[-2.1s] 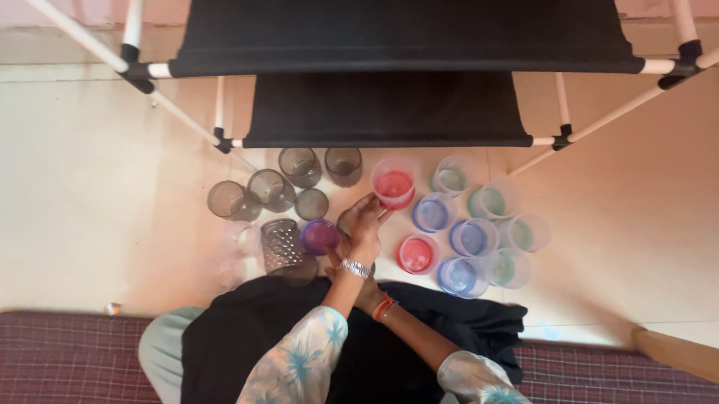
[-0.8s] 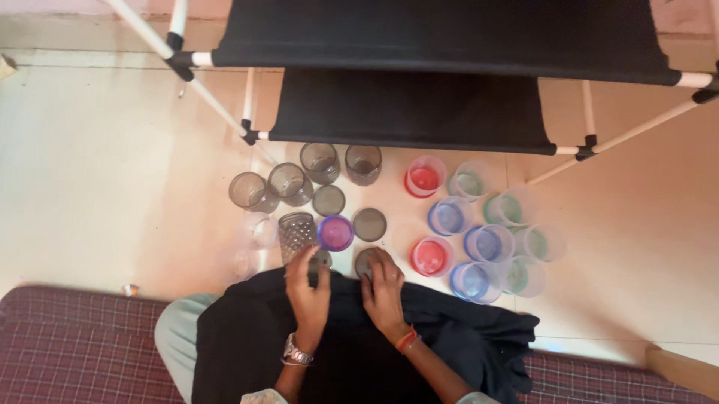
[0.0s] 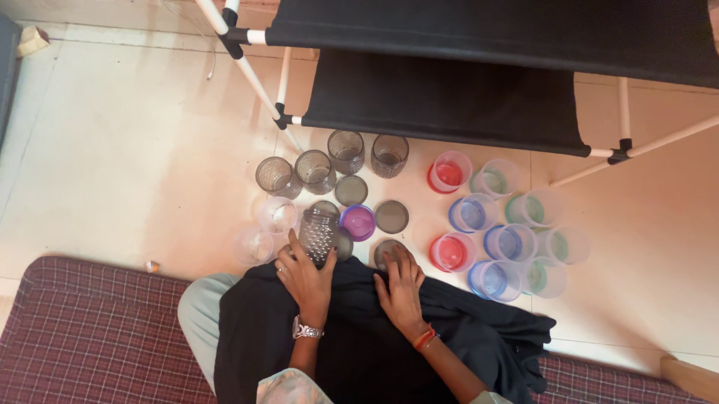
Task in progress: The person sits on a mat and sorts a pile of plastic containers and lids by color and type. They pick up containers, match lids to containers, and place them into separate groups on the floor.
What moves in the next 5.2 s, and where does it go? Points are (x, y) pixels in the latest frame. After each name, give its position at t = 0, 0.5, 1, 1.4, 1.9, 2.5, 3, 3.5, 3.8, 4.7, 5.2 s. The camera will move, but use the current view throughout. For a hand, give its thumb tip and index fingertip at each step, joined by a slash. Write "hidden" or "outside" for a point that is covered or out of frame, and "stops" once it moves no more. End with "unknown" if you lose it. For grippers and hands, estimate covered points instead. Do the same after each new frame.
clear plastic tub: (254, 246) (254, 246) (254, 246) (257, 245) (245, 245) (376, 271) (378, 265) (383, 266) (383, 265) (358, 254) (370, 237)
blue lid: (357, 222) (357, 222) (357, 222) (363, 229) (379, 238) (400, 262) (385, 276) (388, 273) (388, 272) (371, 250) (384, 233)
left hand: (333, 251)/(292, 231) (335, 248)/(296, 230) (290, 244)/(226, 256) (284, 243)/(229, 252) (278, 244)/(223, 250) (388, 286)/(355, 250) (390, 282)/(359, 246) (393, 283)/(365, 247) (395, 283)/(364, 245) (379, 267)/(353, 241) (391, 250)/(366, 224)
right hand: (376, 277)/(386, 253) (373, 273)/(381, 248) (366, 252)/(370, 228) (380, 251)/(377, 237) (384, 260)/(391, 249) (399, 280)/(419, 260) (399, 279)/(402, 260) (410, 268)/(401, 256) (410, 270)/(401, 256) (399, 271)/(408, 244) (389, 263)/(398, 239)

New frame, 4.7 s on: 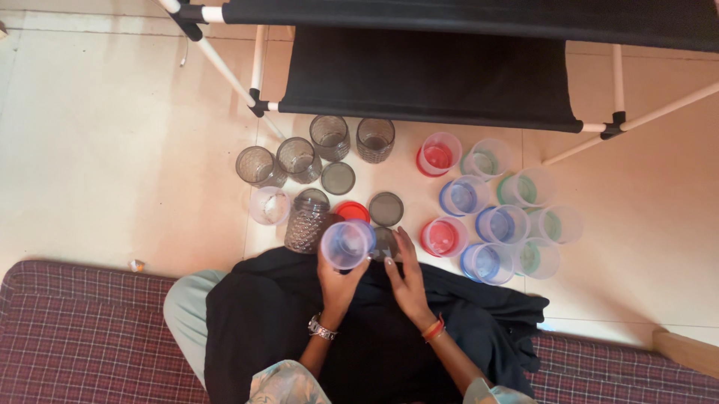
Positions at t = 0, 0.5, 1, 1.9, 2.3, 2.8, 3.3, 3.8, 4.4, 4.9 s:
clear plastic tub: (346, 245) (358, 226) (411, 187) stops
blue lid: (358, 240) (371, 222) (410, 193) stops
gray textured jar: (306, 223) (306, 223) (306, 223) (306, 223) (306, 223) (306, 223) (306, 223) (292, 226) (291, 225) (281, 223)
gray lid: (383, 244) (383, 244) (383, 244) (383, 244) (383, 244) (383, 244) (383, 244) (383, 244) (366, 251) (368, 253)
left hand: (367, 257)/(339, 231) (379, 239)/(352, 213) (426, 204)/(398, 178) (427, 204)/(396, 176) (429, 203)/(395, 177) (424, 225)/(388, 193) (326, 245)/(300, 219) (306, 235)/(270, 217) (311, 237)/(271, 220) (303, 236)/(263, 222)
right hand: (388, 260)/(397, 232) (379, 252)/(387, 227) (374, 262)/(377, 245) (371, 255)/(377, 226) (372, 255)/(376, 227) (372, 257)/(380, 227) (373, 257)/(377, 230) (373, 260)/(374, 235) (375, 258)/(377, 235) (379, 258)/(384, 245)

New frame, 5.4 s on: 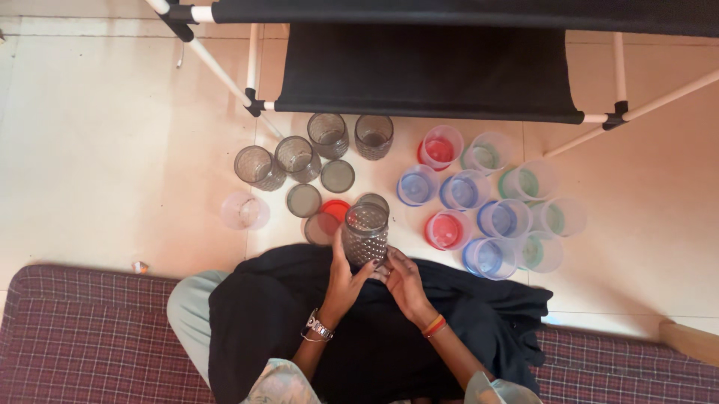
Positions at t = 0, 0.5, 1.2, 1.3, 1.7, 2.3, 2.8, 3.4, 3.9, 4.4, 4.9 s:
red lid: (336, 213) (336, 213) (336, 213) (336, 213) (336, 213) (336, 213) (336, 213) (336, 213) (293, 230) (315, 239) (314, 250)
gray textured jar: (365, 233) (369, 232) (300, 215) (299, 216) (344, 191) (357, 196) stops
gray lid: (374, 204) (374, 204) (357, 210) (341, 212) (325, 207) stops
gray lid: (321, 229) (321, 229) (321, 229) (321, 229) (321, 229) (321, 229) (321, 229) (321, 229) (292, 230) (314, 239) (314, 249)
left hand: (372, 261)/(340, 224) (375, 264)/(349, 226) (319, 236)/(292, 216) (320, 237)/(293, 216) (362, 216)/(327, 191) (374, 220)/(340, 194) (360, 234)/(327, 204) (269, 216)/(215, 209) (278, 214)/(219, 205) (278, 214)/(224, 210) (306, 240)/(298, 230)
right hand: (392, 252)/(377, 244) (394, 255)/(381, 243) (354, 243)/(366, 211) (342, 251)/(351, 219) (336, 274)/(335, 248) (346, 281)/(342, 259) (342, 281)/(341, 250) (338, 277)/(340, 246) (314, 275)/(308, 242) (313, 275)/(310, 251) (321, 278)/(325, 268)

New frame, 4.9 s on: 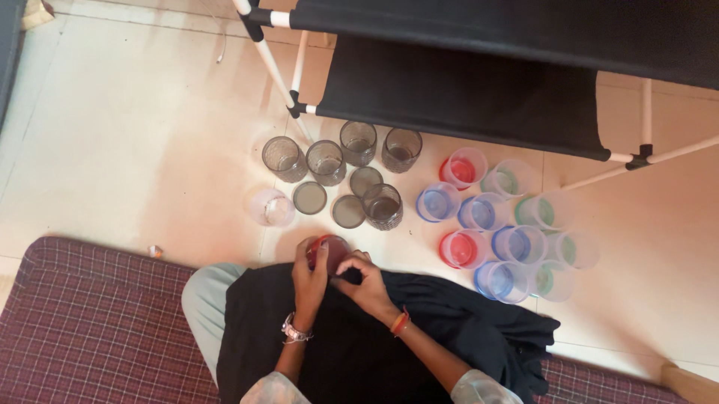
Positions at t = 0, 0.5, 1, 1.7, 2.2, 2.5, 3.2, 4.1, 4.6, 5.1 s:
clear plastic tub: (271, 206) (271, 206) (271, 206) (270, 205) (380, 260) (389, 257) (422, 249) (431, 239) (453, 238) (468, 245)
red lid: (327, 254) (307, 242) (337, 252) (381, 277) (416, 256) (418, 249) (422, 242) (433, 239) (453, 238) (468, 245)
gray lid: (329, 252) (343, 242) (347, 227) stops
clear tub with red base: (463, 249) (463, 249) (463, 249) (463, 249) (463, 249) (463, 249) (463, 249) (463, 249) (487, 244) (513, 248)
clear tub with green base: (573, 249) (573, 249) (573, 249) (573, 249) (573, 249) (573, 249) (573, 249) (573, 249) (572, 238) (585, 231)
clear tub with green base: (550, 281) (550, 281) (550, 281) (550, 281) (550, 281) (550, 281) (550, 281) (550, 281) (551, 271) (571, 268)
left hand: (323, 243)/(314, 232) (293, 241)/(292, 226) (325, 239)/(323, 224) (293, 205)/(240, 197) (390, 278)/(362, 238) (397, 277)/(370, 238) (425, 270)/(401, 233) (441, 261)/(405, 227) (456, 256)/(428, 222) (439, 247)/(419, 223)
right hand: (333, 282)/(339, 273) (351, 262)/(352, 256) (357, 252)/(347, 249) (402, 282)/(394, 277) (433, 274)/(425, 265) (418, 283)/(432, 256) (413, 295)/(440, 254) (541, 313)/(555, 307) (586, 273)/(582, 256) (599, 282)/(614, 277)

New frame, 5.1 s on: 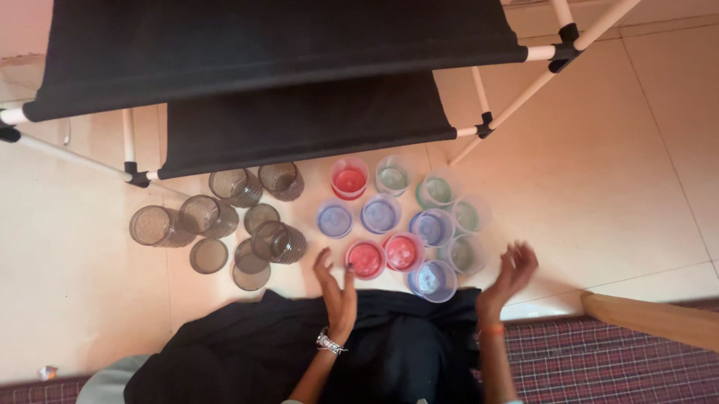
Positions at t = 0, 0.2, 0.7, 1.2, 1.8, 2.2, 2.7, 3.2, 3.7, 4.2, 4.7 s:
clear tub with red base: (349, 178) (349, 178) (349, 178) (355, 187) (375, 192) (383, 190) (396, 195) (394, 200) (393, 206) stops
clear plastic tub: (335, 219) (335, 219) (335, 219) (339, 222) (362, 227) (377, 227) (397, 234) (397, 239) (384, 243) stops
blue lid: (335, 221) (335, 221) (335, 221) (339, 225) (360, 230) (375, 230) (394, 237) (395, 242) (385, 244) stops
clear plastic tub: (364, 259) (364, 259) (364, 259) (364, 259) (386, 259) (405, 254) (426, 257) (431, 260) stops
red lid: (364, 259) (364, 259) (364, 259) (364, 259) (385, 259) (403, 254) (423, 257) (426, 261) (413, 267) stops
gray textured jar: (279, 242) (279, 242) (279, 242) (279, 242) (279, 242) (279, 242) (279, 242) (279, 242) (279, 242) (286, 241) (327, 266)
clear tub with red base: (403, 251) (403, 251) (403, 251) (403, 251) (424, 253) (442, 248) (465, 256) (470, 257) stops
clear tub with blue base: (381, 213) (381, 213) (381, 213) (381, 213) (398, 223) (410, 217) (430, 218) (432, 222) (440, 222) stops
clear tub with blue base: (431, 228) (431, 228) (431, 228) (431, 228) (439, 223) (452, 214) (468, 218) (472, 218) stops
clear tub with blue base: (431, 281) (431, 281) (431, 281) (431, 281) (431, 281) (443, 292) (450, 297) (458, 297) (468, 296) stops
clear tub with green base: (393, 175) (393, 175) (393, 175) (393, 175) (409, 175) (412, 167) (416, 167) stops
clear tub with green base: (437, 192) (437, 192) (437, 192) (437, 192) (443, 183) (446, 176) (449, 180) (448, 184) stops
clear tub with green base: (470, 214) (470, 214) (470, 214) (470, 214) (470, 214) (492, 202) (502, 203) (504, 208) stops
clear tub with green base: (464, 254) (464, 254) (464, 254) (464, 254) (464, 254) (482, 254) (507, 263) (511, 271) stops
left hand: (351, 266)/(328, 247) (331, 253)/(314, 234) (305, 202)/(309, 186) (333, 174)/(340, 170) (360, 185)/(363, 178) (370, 186)/(370, 177) (393, 197)/(382, 184) (397, 210)/(378, 195) (287, 305)/(262, 283) (279, 300)/(249, 280) (298, 253)/(263, 235)
right hand: (504, 256)/(516, 248) (421, 318)/(417, 309) (311, 327)/(296, 294) (301, 294)/(301, 261) (325, 286)/(325, 259) (347, 287)/(344, 260) (371, 293)/(369, 268) (377, 300)/(373, 277) (332, 295)/(327, 261) (300, 264)/(307, 248) (336, 291)/(345, 279)

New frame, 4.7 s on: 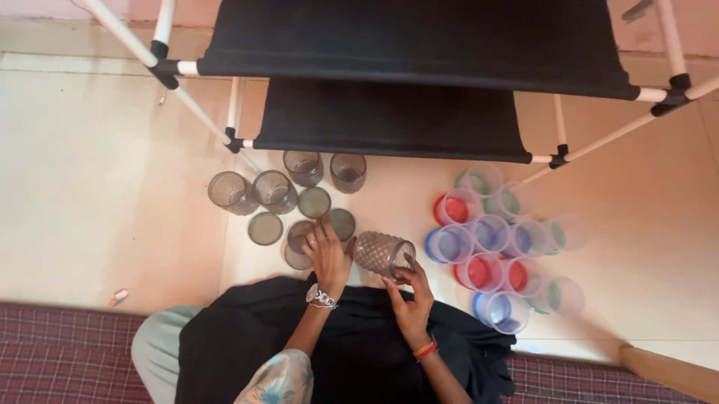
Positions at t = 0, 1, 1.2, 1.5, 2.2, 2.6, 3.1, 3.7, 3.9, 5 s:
gray textured jar: (384, 255) (441, 185) (432, 185) stops
gray lid: (339, 224) (417, 206) (413, 204) (415, 201) (416, 199) hidden hidden hidden hidden hidden
gray lid: (299, 252) (299, 252) (299, 252) (299, 252) (299, 252) (299, 252) (305, 251) (304, 250) (306, 249) (410, 228)
gray textured jar: (348, 173) (348, 173) (348, 173) (348, 173) (348, 173) (348, 173) (348, 173) (354, 173) (355, 180) (426, 219)
left hand: (354, 239)/(326, 215) (424, 227)/(394, 183) (424, 220)/(393, 179) (424, 215)/(395, 175) (425, 211)/(397, 173) (407, 233)/(379, 197) (326, 265)/(279, 240) (325, 262)/(279, 240) (326, 263)/(281, 240) (421, 248)/(393, 207)
right hand: (388, 280)/(399, 270) (442, 209)/(453, 199) (432, 205)/(443, 196) (429, 204)/(439, 193) (429, 204)/(441, 191) (426, 212)/(442, 187) (360, 228)/(367, 195) (352, 211)/(358, 179) (360, 212)/(365, 191) (428, 242)/(436, 234)

